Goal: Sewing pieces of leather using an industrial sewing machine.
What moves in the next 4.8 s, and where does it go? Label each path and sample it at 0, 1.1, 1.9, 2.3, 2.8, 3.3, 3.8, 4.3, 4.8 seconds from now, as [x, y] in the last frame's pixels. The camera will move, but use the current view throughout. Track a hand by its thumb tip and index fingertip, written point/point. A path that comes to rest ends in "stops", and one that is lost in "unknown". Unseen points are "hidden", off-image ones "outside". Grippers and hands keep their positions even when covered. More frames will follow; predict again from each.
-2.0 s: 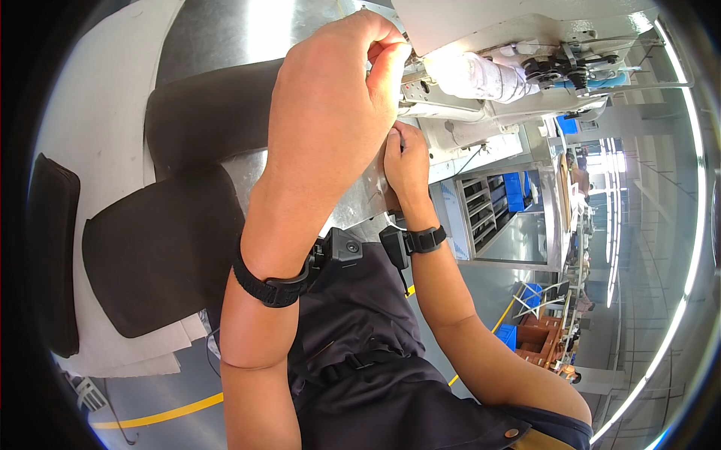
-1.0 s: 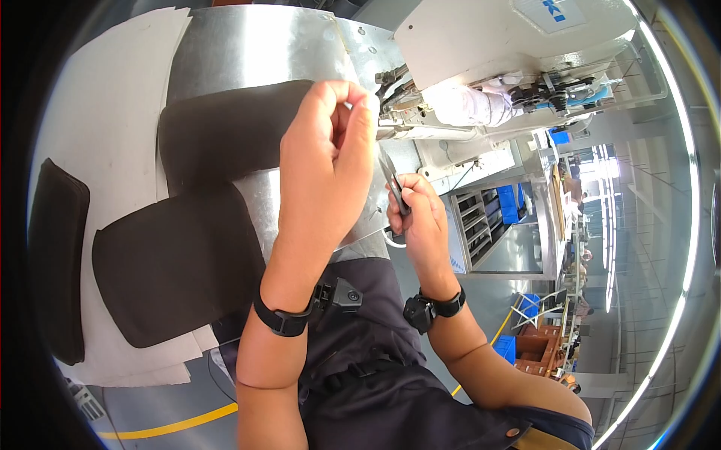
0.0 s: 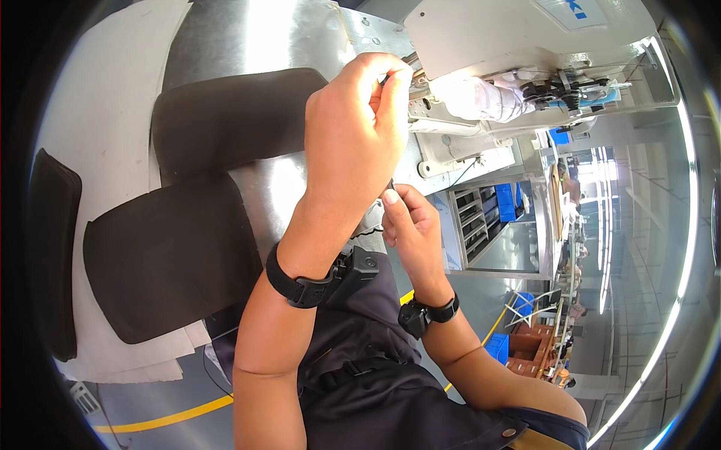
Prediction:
black metal thread snips: [390, 186] [391, 181] [395, 187] [397, 190] [394, 188] [390, 186] [414, 179] [394, 149] [397, 162]
thin sewing thread: hidden hidden hidden hidden hidden hidden [414, 142] [379, 153] hidden
left hand: [409, 78]/[402, 72] [395, 85]/[396, 74] [411, 125]/[412, 94] [405, 88]/[406, 78] [405, 89]/[403, 86] [397, 98]/[394, 94] [390, 133]/[386, 151] [360, 190]/[361, 178] [243, 220]/[246, 245]
right hand: [386, 193]/[375, 196] [388, 197]/[379, 200] [392, 196]/[382, 197] [392, 198]/[383, 200] [390, 200]/[380, 200] [387, 200]/[379, 200] [404, 181]/[404, 180] [397, 161]/[405, 152] [393, 159]/[340, 131]

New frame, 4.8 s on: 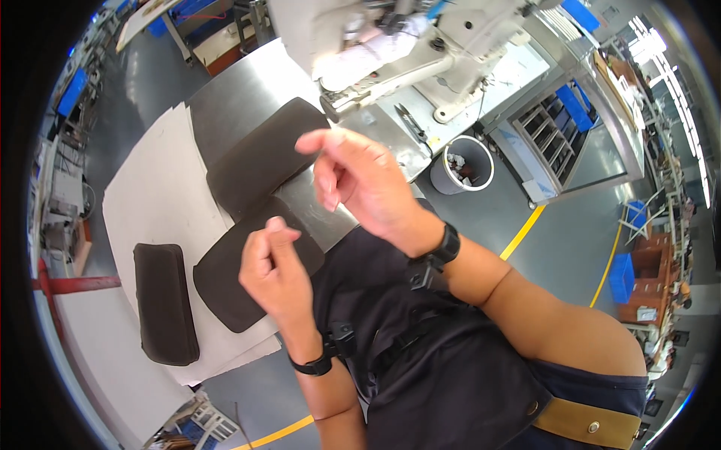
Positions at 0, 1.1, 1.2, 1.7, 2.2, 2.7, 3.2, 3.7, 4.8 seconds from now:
thin sewing thread: hidden hidden hidden [357, 159] [381, 161] [366, 164] [358, 168] [362, 150] hidden
left hand: [276, 220]/[289, 235] [267, 174]/[266, 195] [283, 170]/[277, 170] [366, 164]/[380, 144] [371, 169]/[381, 159] [344, 176]/[351, 167] [347, 176]/[352, 162] [352, 161]/[351, 153] [317, 78]/[313, 73]
right hand: [334, 139]/[299, 141] [305, 114]/[304, 115] [318, 119]/[314, 117] [369, 165]/[358, 165] [390, 172]/[381, 171] [384, 168]/[374, 173] [363, 168]/[352, 170] [368, 145]/[360, 160] [390, 106]/[371, 111]

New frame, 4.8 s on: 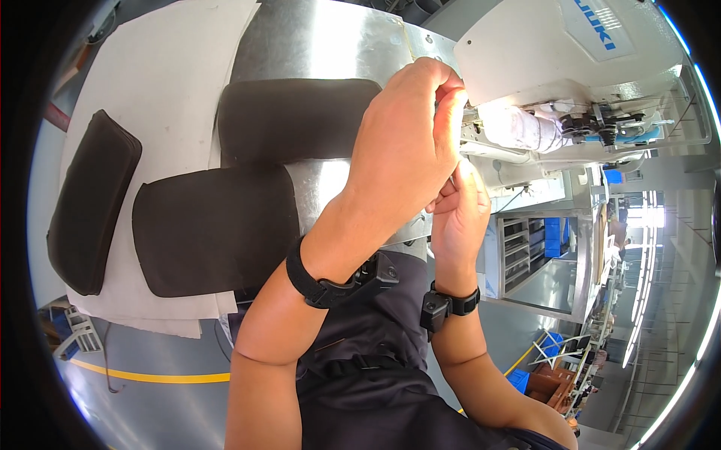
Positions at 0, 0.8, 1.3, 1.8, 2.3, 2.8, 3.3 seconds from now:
left hand: [449, 95]/[449, 86] [454, 97]/[450, 94] [454, 95]/[451, 90] [457, 95]/[448, 91] [453, 102]/[447, 96] [454, 110]/[450, 94] [419, 136]/[417, 123]
right hand: [465, 166]/[442, 154] [471, 173]/[449, 161] [470, 176]/[450, 165] [466, 178]/[445, 167] [461, 180]/[441, 171] [458, 182]/[437, 174] [450, 165]/[442, 140]

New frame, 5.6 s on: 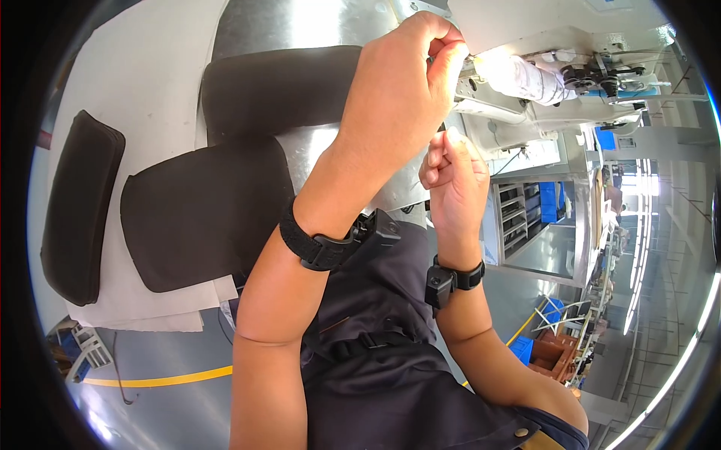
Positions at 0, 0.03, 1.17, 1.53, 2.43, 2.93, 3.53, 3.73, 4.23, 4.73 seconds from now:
black metal thread snips: [442, 128] [442, 128] [442, 128] [442, 137] [468, 143] [456, 107] [453, 91] [454, 91] [440, 87] [442, 90]
left hand: [455, 49]/[450, 40] [454, 50]/[449, 40] [451, 47]/[444, 42] [451, 49]/[445, 43] [459, 49]/[447, 40] [404, 68]/[399, 68] [428, 138]/[422, 136] [432, 143]/[428, 139] [433, 149]/[429, 145] [432, 149]/[427, 146]
right hand: [456, 135]/[433, 139] [456, 135]/[433, 139] [459, 140]/[454, 138] [446, 148]/[455, 133] [465, 155]/[466, 151] [455, 121]/[453, 109] [450, 106]/[445, 100] [447, 106]/[446, 100] [434, 103]/[440, 100] [438, 106]/[442, 104]

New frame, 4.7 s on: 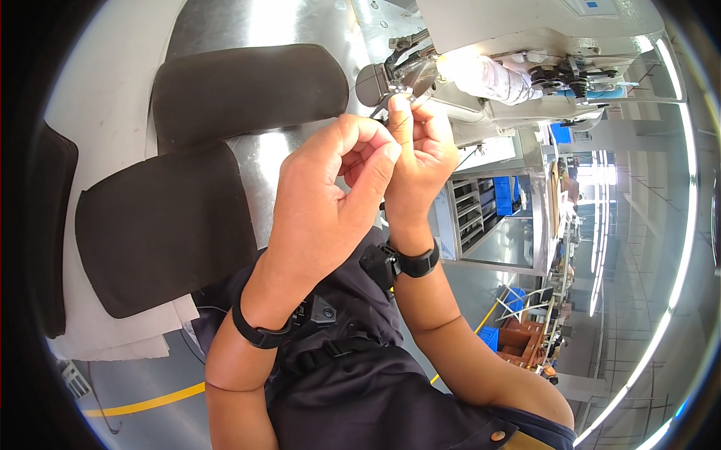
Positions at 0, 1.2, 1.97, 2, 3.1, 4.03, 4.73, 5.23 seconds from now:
black metal thread snips: [402, 90] [409, 90] [396, 82] [396, 82] [395, 88] [401, 96] [418, 164] hidden
left hand: [391, 152]/[386, 148] [396, 155]/[392, 154] [396, 157]/[389, 155] [396, 158]/[388, 155] [395, 161]/[389, 160] [387, 157]/[380, 155] [411, 64]/[406, 47] [416, 71]/[410, 63]
right hand: [396, 106]/[401, 103] [396, 105]/[401, 105] [391, 95]/[389, 100] [389, 95]/[387, 102] [390, 102]/[390, 106] [392, 105]/[393, 109] [419, 169]/[417, 165] unknown

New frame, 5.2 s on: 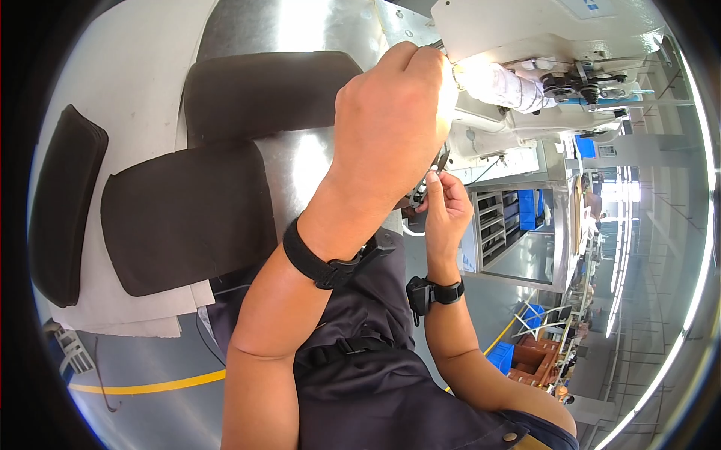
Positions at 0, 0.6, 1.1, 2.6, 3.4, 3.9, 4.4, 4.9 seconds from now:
black metal thread snips: hidden hidden [444, 176] hidden [431, 150] stops
left hand: [434, 80]/[428, 71] [443, 104]/[435, 100] [433, 106]/[433, 60] [394, 131]/[386, 165] [367, 253]/[365, 226] [410, 263]/[419, 255] [394, 265]/[396, 258] [388, 259]/[396, 254]

